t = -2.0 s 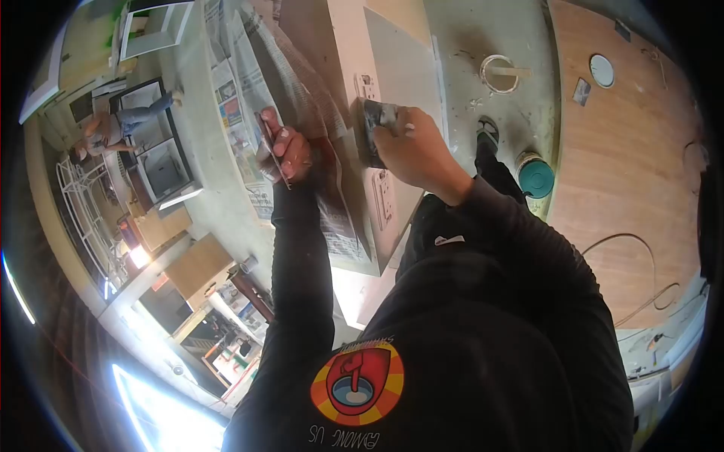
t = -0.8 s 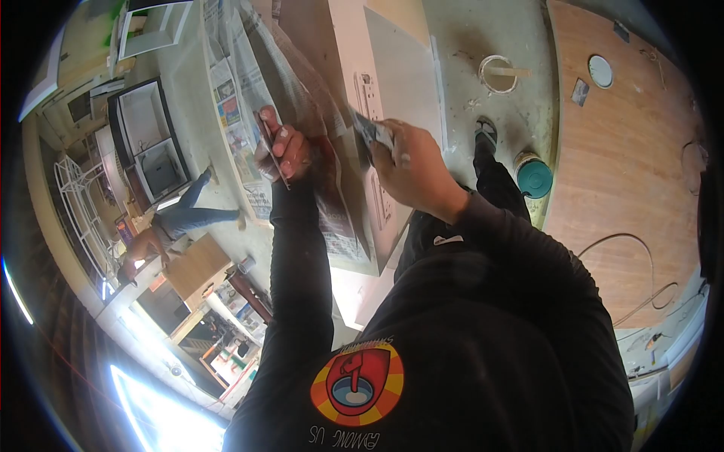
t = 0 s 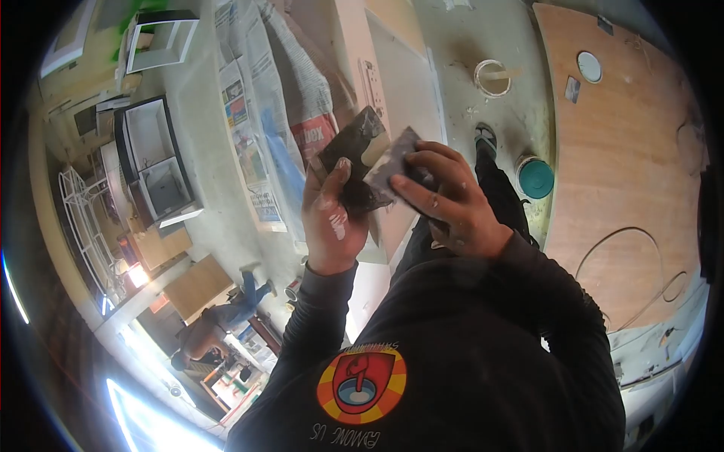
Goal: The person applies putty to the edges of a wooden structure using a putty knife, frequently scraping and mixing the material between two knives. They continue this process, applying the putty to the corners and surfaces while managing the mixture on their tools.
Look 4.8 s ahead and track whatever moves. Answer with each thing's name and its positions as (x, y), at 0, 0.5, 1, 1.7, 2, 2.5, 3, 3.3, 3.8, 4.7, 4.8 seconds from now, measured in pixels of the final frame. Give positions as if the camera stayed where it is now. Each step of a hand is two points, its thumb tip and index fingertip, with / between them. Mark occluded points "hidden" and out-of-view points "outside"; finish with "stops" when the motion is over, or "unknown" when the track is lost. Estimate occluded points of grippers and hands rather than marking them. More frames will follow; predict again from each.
metal putty scraper with grip: (398, 167) (395, 192) (404, 153) (382, 146) (398, 139) (383, 138) (399, 139) (390, 135) (408, 168) (414, 173) (404, 179)
wide metal scraper loaded with putty: (353, 153) (348, 177) (300, 170) (298, 183) (299, 184) (299, 187) (299, 188) (298, 188) (297, 190) (322, 170) (335, 170)
left hand: (337, 166)/(343, 138) (336, 192)/(321, 170) (294, 175)/(289, 158) (285, 184)/(287, 165) (284, 183)/(288, 167) (282, 184)/(289, 172) (282, 184)/(291, 177) (281, 185)/(290, 175) (279, 183)/(291, 176) (301, 172)/(303, 156) (316, 171)/(314, 152)
right hand: (427, 200)/(396, 182) (421, 231)/(391, 218) (414, 152)/(411, 150) (392, 143)/(396, 147) (408, 139)/(407, 146) (389, 142)/(391, 141) (407, 138)/(407, 144) (392, 135)/(399, 139) (416, 165)/(416, 167) (424, 189)/(409, 172) (427, 192)/(403, 172)

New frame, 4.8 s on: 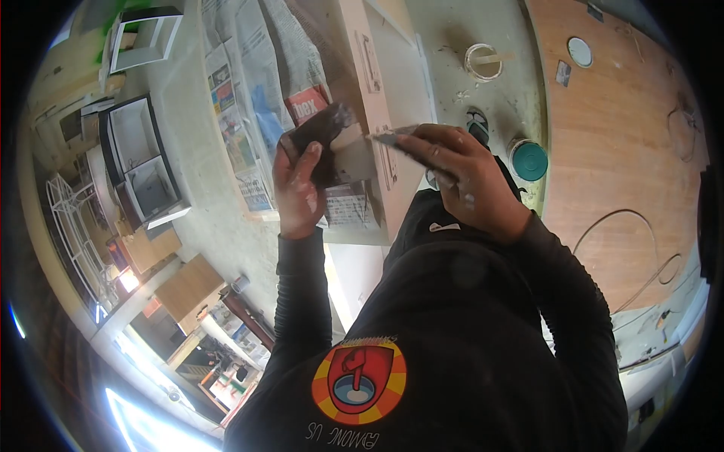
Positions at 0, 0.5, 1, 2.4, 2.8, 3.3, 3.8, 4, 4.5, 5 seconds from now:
metal putty scraper with grip: (409, 149) (402, 172) (402, 153) (411, 176) (402, 175) (426, 190) (411, 193) (405, 192) (419, 195) (412, 181)
wide metal scraper loaded with putty: (331, 145) (289, 142) (293, 160) stops
left hand: (311, 146)/(309, 127) (267, 153)/(265, 130) (284, 163)/(280, 149) (268, 165)/(276, 146) stops
right hand: (434, 163)/(409, 141) (425, 186)/(399, 170) (411, 150)/(417, 158) (415, 178)/(414, 171) (407, 177)/(407, 178) (428, 194)/(425, 186) (416, 195)/(416, 195) (408, 196)/(414, 191) (426, 197)/(425, 196) (417, 183)/(423, 187)

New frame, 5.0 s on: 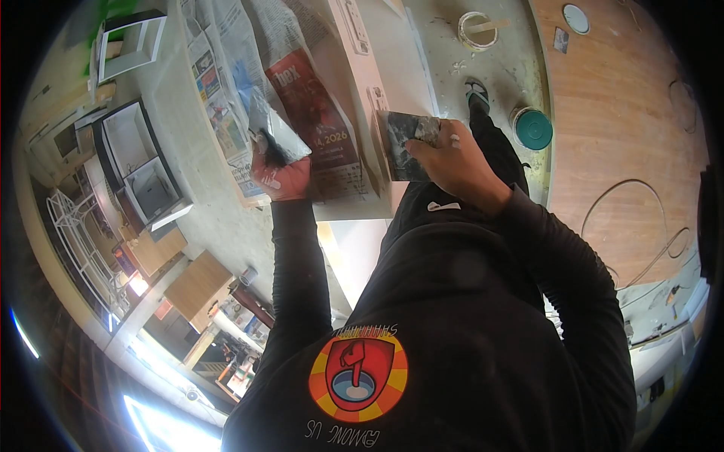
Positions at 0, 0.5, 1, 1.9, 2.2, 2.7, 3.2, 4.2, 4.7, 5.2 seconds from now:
metal putty scraper with grip: (408, 144) (401, 144) (400, 143) (399, 128) (397, 126) (400, 118) (397, 114) (383, 114) (440, 115) (384, 215)
wide metal scraper loaded with putty: (279, 133) (280, 135) (279, 136) (280, 137) (279, 137) (279, 136) (279, 138) (278, 135) (279, 136) (343, 181)
left hand: (255, 141)/(260, 120) (255, 142)/(260, 122) (255, 143)/(260, 122) (261, 139)/(262, 124) (262, 138)/(263, 126) (271, 138)/(266, 125) (260, 138)/(263, 124) (281, 133)/(272, 120) (258, 141)/(260, 124) (317, 194)/(327, 166)
right hand: (414, 144)/(421, 149) (409, 142)/(409, 145) (405, 143)/(408, 143) (407, 126)/(412, 128) (403, 126)/(406, 123) (408, 115)/(412, 119) (404, 110)/(410, 118) (398, 119)/(395, 111) (446, 112)/(438, 110) (410, 248)/(385, 236)

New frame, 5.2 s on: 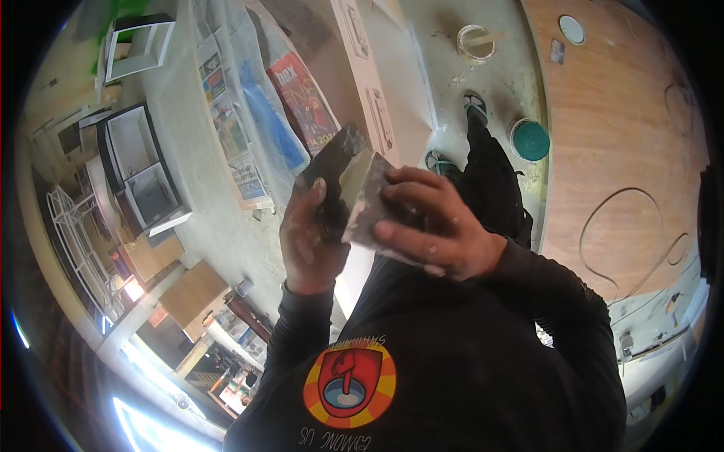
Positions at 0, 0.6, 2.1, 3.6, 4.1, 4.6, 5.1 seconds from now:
metal putty scraper with grip: (379, 206) (437, 205) (401, 160) (461, 181) (398, 222) (396, 153) (412, 98)
wide metal scraper loaded with putty: (339, 175) (328, 212) (293, 221) (346, 214) (287, 204) (344, 172) (367, 126)
left hand: (313, 187)/(325, 160) (301, 223)/(296, 211) (270, 235)/(262, 216) (325, 226)/(313, 212) (265, 231)/(246, 215) (324, 181)/(318, 150) (354, 133)/(331, 116)
right hand: (406, 243)/(380, 224) (454, 237)/(436, 215) (406, 159)/(404, 152) (489, 204)/(459, 187) (428, 233)/(385, 229) (423, 202)/(398, 179) (456, 138)/(408, 114)

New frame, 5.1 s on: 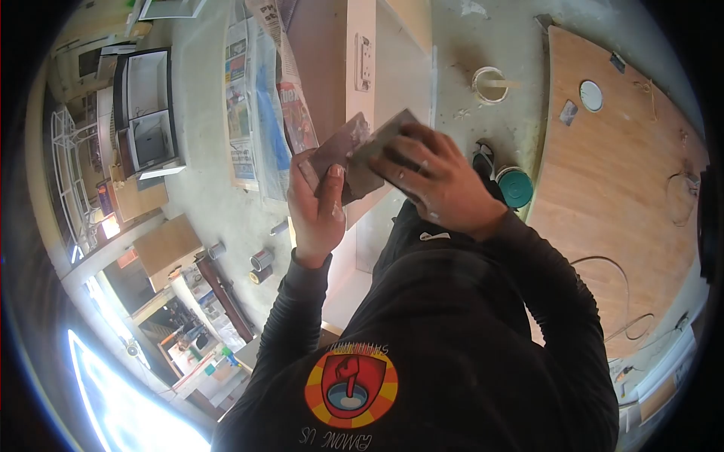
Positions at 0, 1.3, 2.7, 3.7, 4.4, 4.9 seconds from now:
metal putty scraper with grip: (387, 147) (366, 113) (369, 112) (374, 113) (381, 121) (377, 109)
wide metal scraper loaded with putty: (344, 162) (283, 169) (284, 167) hidden (281, 169) (283, 168)
left hand: (332, 166)/(319, 147) (269, 175)/(272, 163) (268, 175)/(270, 162) unknown
right hand: (415, 186)/(376, 162) (379, 133)/(371, 103) (375, 132)/(372, 103) (385, 134)/(379, 107) (397, 133)/(381, 111) (389, 127)/(378, 101)

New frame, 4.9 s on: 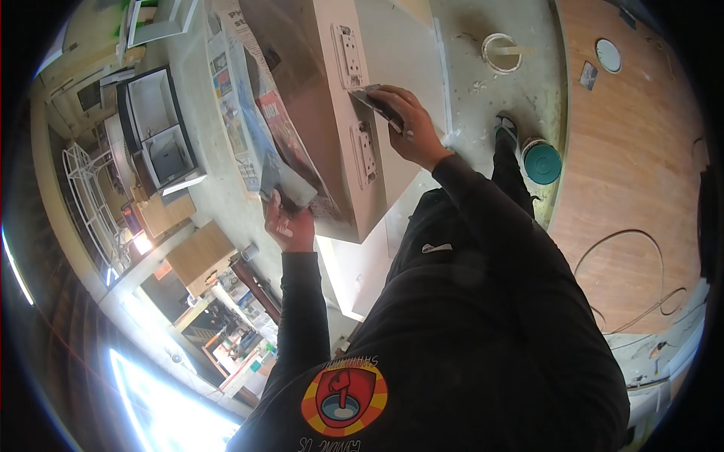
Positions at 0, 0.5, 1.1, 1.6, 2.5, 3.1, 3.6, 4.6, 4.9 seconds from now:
metal putty scraper with grip: (376, 104) (402, 117) (387, 164) (389, 107) (374, 144) (390, 125) (365, 108) (378, 105) (374, 104)
wide metal scraper loaded with putty: (287, 182) (286, 190) (322, 192) (304, 191) (306, 177) (271, 176) (287, 191) (291, 193) (292, 197)
left hand: (271, 194)/(274, 179) (268, 203)/(270, 184) (301, 201)/(294, 171) (286, 203)/(279, 184) (295, 189)/(288, 181) (254, 193)/(244, 184) (280, 207)/(263, 195) (276, 207)/(271, 196) (285, 213)/(263, 195)
right hand: (393, 121)/(374, 95) (421, 132)/(393, 110) (419, 190)/(384, 175) (403, 118)/(380, 100) (401, 173)/(375, 154) (400, 136)/(381, 117) (382, 128)/(364, 98) (397, 119)/(378, 97) (390, 119)/(371, 96)

